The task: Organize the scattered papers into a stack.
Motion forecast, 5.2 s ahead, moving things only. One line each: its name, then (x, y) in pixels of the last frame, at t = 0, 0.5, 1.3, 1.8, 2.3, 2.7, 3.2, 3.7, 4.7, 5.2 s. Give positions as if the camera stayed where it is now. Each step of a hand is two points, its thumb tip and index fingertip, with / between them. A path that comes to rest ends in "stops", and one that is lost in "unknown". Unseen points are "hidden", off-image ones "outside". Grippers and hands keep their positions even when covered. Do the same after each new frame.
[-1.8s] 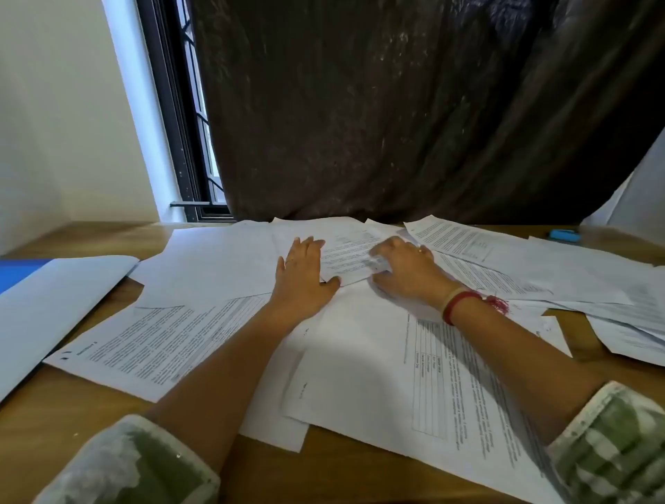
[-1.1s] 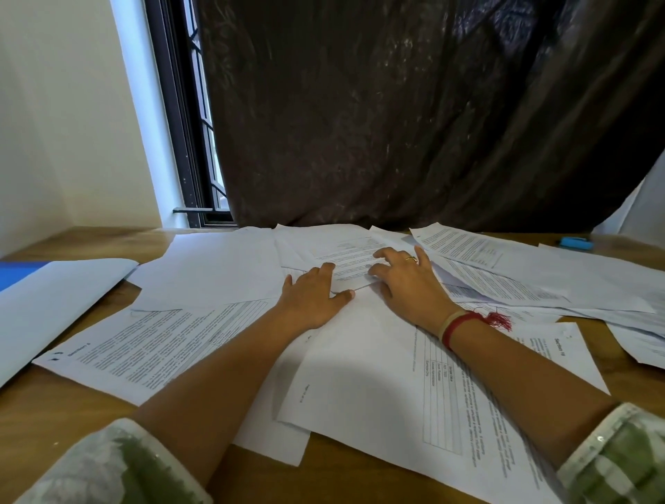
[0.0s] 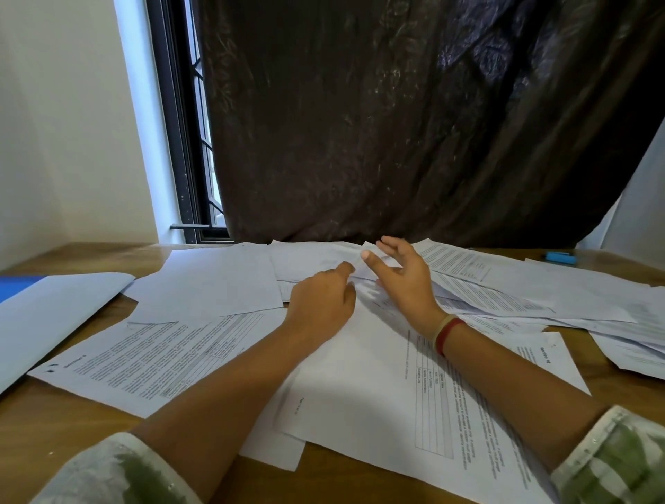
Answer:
white printed sheet: (359, 265) (357, 267) (401, 267) (367, 344) (364, 323) (350, 310) (346, 315) (350, 325) (359, 345) (361, 345)
white printed sheet: (478, 267) (478, 267) (478, 267) (478, 267) (481, 271) (424, 272) (406, 264) (344, 292) hidden hidden
white printed sheet: hidden hidden hidden hidden hidden hidden hidden (481, 288) (356, 287) (357, 289)
left hand: (352, 275)/(351, 261) (347, 286)/(339, 272) (324, 248)/(323, 248) (315, 290)/(320, 281) (307, 280)/(309, 274) (296, 273)/(297, 262) (285, 283)/(287, 273) (282, 261)/(284, 268) (307, 279)/(302, 267) (286, 258)/(289, 265)
right hand: (364, 251)/(382, 235) (374, 265)/(376, 264) (489, 232)/(482, 233) (416, 237)/(413, 239) (466, 288)/(493, 286) (414, 289)/(422, 281) (410, 279)/(414, 270) (306, 322)/(301, 321) (338, 272)/(334, 249) (391, 307)/(384, 303)

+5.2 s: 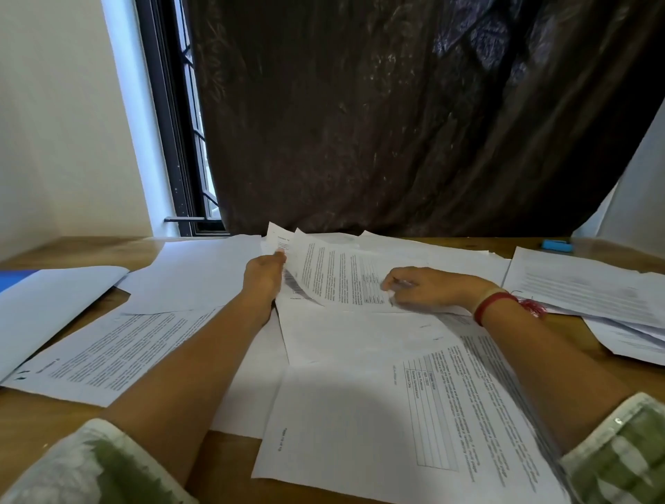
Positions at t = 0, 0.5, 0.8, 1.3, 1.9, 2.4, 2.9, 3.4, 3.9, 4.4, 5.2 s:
white printed sheet: (353, 277) (331, 293) (329, 290) (325, 286) (328, 287) (329, 288) (329, 288) (302, 254) (339, 317) (305, 319) hidden
white printed sheet: (431, 257) (431, 257) (431, 257) (431, 257) (423, 262) (412, 268) (399, 260) (433, 163) (431, 199) (318, 220) (311, 280)
left hand: (281, 249)/(285, 256) (292, 270)/(286, 261) (297, 274)/(290, 259) (285, 279)/(281, 259) (286, 276)/(284, 257) (285, 275)/(280, 257) (285, 276)/(281, 258) (270, 246)/(266, 213) (343, 237)/(335, 229) (268, 253)/(264, 252) (259, 269)/(254, 258)
right hand: (388, 297)/(380, 293) (358, 295)/(349, 278) (335, 313)/(349, 299) (416, 285)/(439, 276) (399, 293)/(408, 279) (413, 295)/(413, 287) (406, 274)/(415, 275) (383, 189)/(382, 189) (335, 234)/(332, 185) (407, 230)/(421, 232) (424, 291)/(427, 259)

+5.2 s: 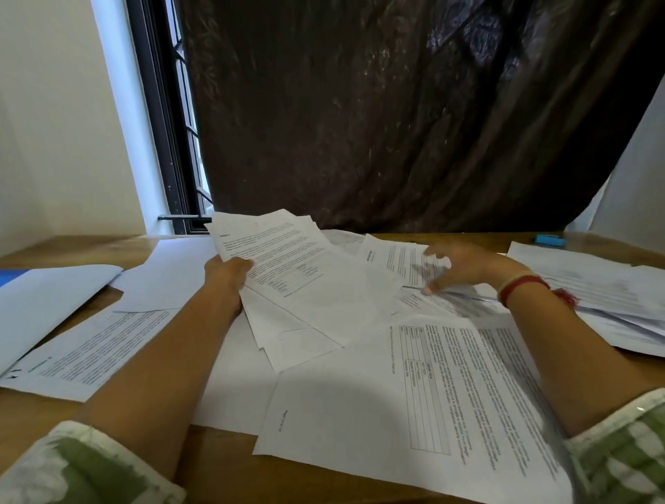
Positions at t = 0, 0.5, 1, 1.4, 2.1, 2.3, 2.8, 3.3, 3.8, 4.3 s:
white printed sheet: (306, 275) (312, 282) (313, 301) hidden hidden hidden hidden hidden hidden hidden
white printed sheet: (416, 265) (423, 250) (343, 285) (328, 298) (339, 297) (340, 297) (343, 342) (351, 337) hidden hidden
white printed sheet: hidden hidden (477, 272) (477, 272) (464, 267) (441, 274) (342, 288) (350, 274) (321, 279) (313, 279)
left hand: (254, 266)/(249, 255) (258, 262)/(249, 251) (289, 264)/(289, 265) (295, 261)/(291, 262) (279, 259)/(280, 261) (280, 259)/(282, 260) (282, 263)/(285, 261) (267, 260)/(273, 254) (271, 251)/(273, 255) (292, 246)/(270, 229)
right hand: (419, 286)/(422, 254) (445, 250)/(456, 260) (338, 269)/(344, 280) (290, 306)/(291, 312) (454, 268)/(463, 265) (423, 268)/(426, 260) (323, 266)/(312, 251) (379, 282)/(392, 284) (327, 279)/(329, 290) (347, 297)/(347, 281)

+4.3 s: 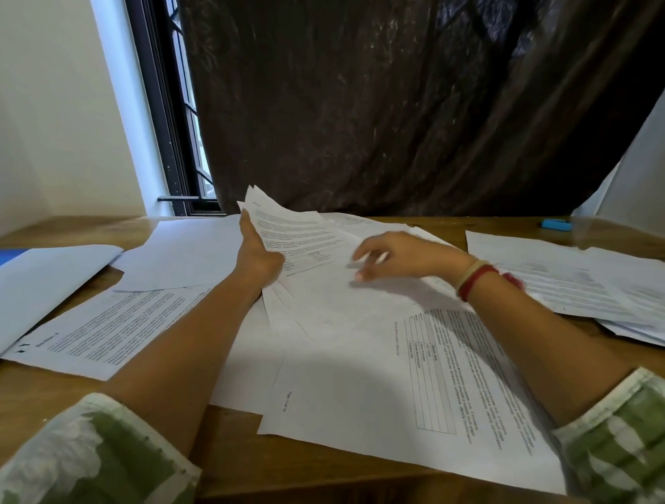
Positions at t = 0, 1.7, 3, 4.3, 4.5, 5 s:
white printed sheet: (317, 260) (290, 218) hidden hidden hidden hidden
white printed sheet: (545, 275) (349, 284) (311, 243) (306, 238) (311, 243) (300, 224)
white printed sheet: (439, 262) (439, 262) (439, 262) (496, 116) (398, 116) (351, 273)
left hand: (295, 228)/(273, 211) (282, 244)/(278, 230) (266, 246)/(255, 218) (261, 244)/(255, 219) (262, 246)/(261, 222) (294, 234)/(290, 232)
right hand: (351, 279)/(351, 263) (416, 234)/(414, 234) (417, 225)/(433, 198) (511, 191)/(512, 185) (452, 233)/(444, 229) (412, 227)/(424, 217)

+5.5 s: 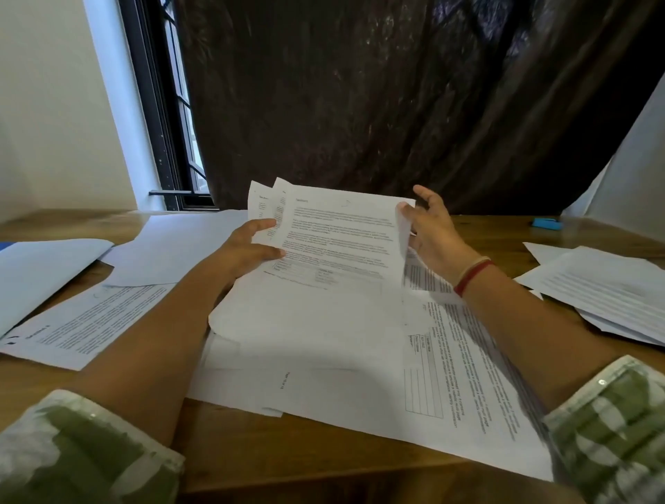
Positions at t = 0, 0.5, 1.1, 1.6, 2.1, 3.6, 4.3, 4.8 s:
white printed sheet: (327, 275) (306, 253) (298, 248) (298, 266) hidden hidden hidden hidden
white printed sheet with large table: (416, 374) (406, 371) (496, 253) (367, 154) (295, 246) (311, 259) (315, 261) (303, 267)
white printed sheet: (438, 283) (438, 283) (438, 283) (438, 283) (438, 283) (429, 314) (437, 201) (365, 142)
left hand: (283, 252)/(275, 222) (254, 236)/(236, 209) (250, 236)/(235, 210) (272, 242)/(266, 211) (271, 233)/(258, 211) (274, 243)/(259, 214) (274, 243)/(251, 203) (275, 244)/(281, 222)
right hand: (398, 206)/(413, 189) (429, 312)/(423, 295) (454, 190)/(462, 191) (335, 168)/(325, 158) (263, 247)/(272, 251) (458, 306)/(465, 279) (409, 133)/(401, 135) (244, 49)/(242, 68)

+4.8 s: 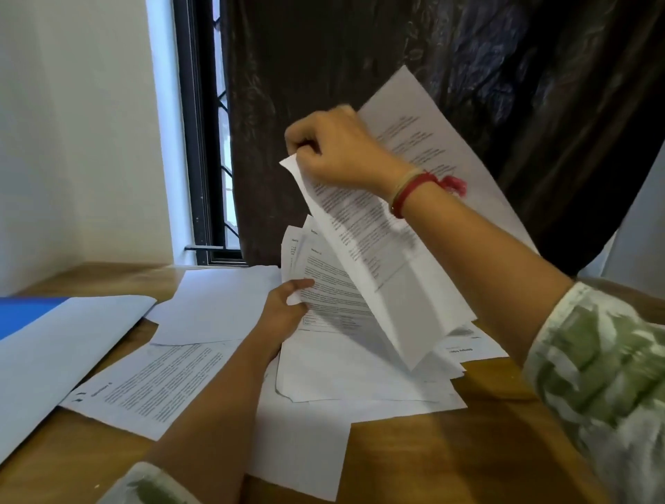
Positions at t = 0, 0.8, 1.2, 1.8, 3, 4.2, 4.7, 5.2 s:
white printed sheet: (405, 223) (359, 340) (360, 340) (360, 341) hidden hidden hidden hidden
white printed sheet: (427, 313) (427, 313) (439, 321) (458, 323) (340, 362) (363, 357) (363, 354) (367, 359)
white printed sheet: hidden hidden hidden hidden (396, 290) (413, 273) (450, 211) (402, 203)
left hand: (309, 305)/(315, 284) (311, 303)/(312, 287) (312, 303)/(311, 287) (312, 304)/(310, 288) (304, 291)/(305, 296) (308, 305)/(308, 289) (310, 302)/(307, 284) (306, 309)/(298, 283)
right hand: (306, 150)/(304, 165) (401, 261)/(413, 249) (435, 341)/(450, 319) (490, 321)/(502, 314) (292, 296)/(288, 284) (445, 274)/(444, 267) (490, 202)/(488, 187) (483, 197)/(483, 183)

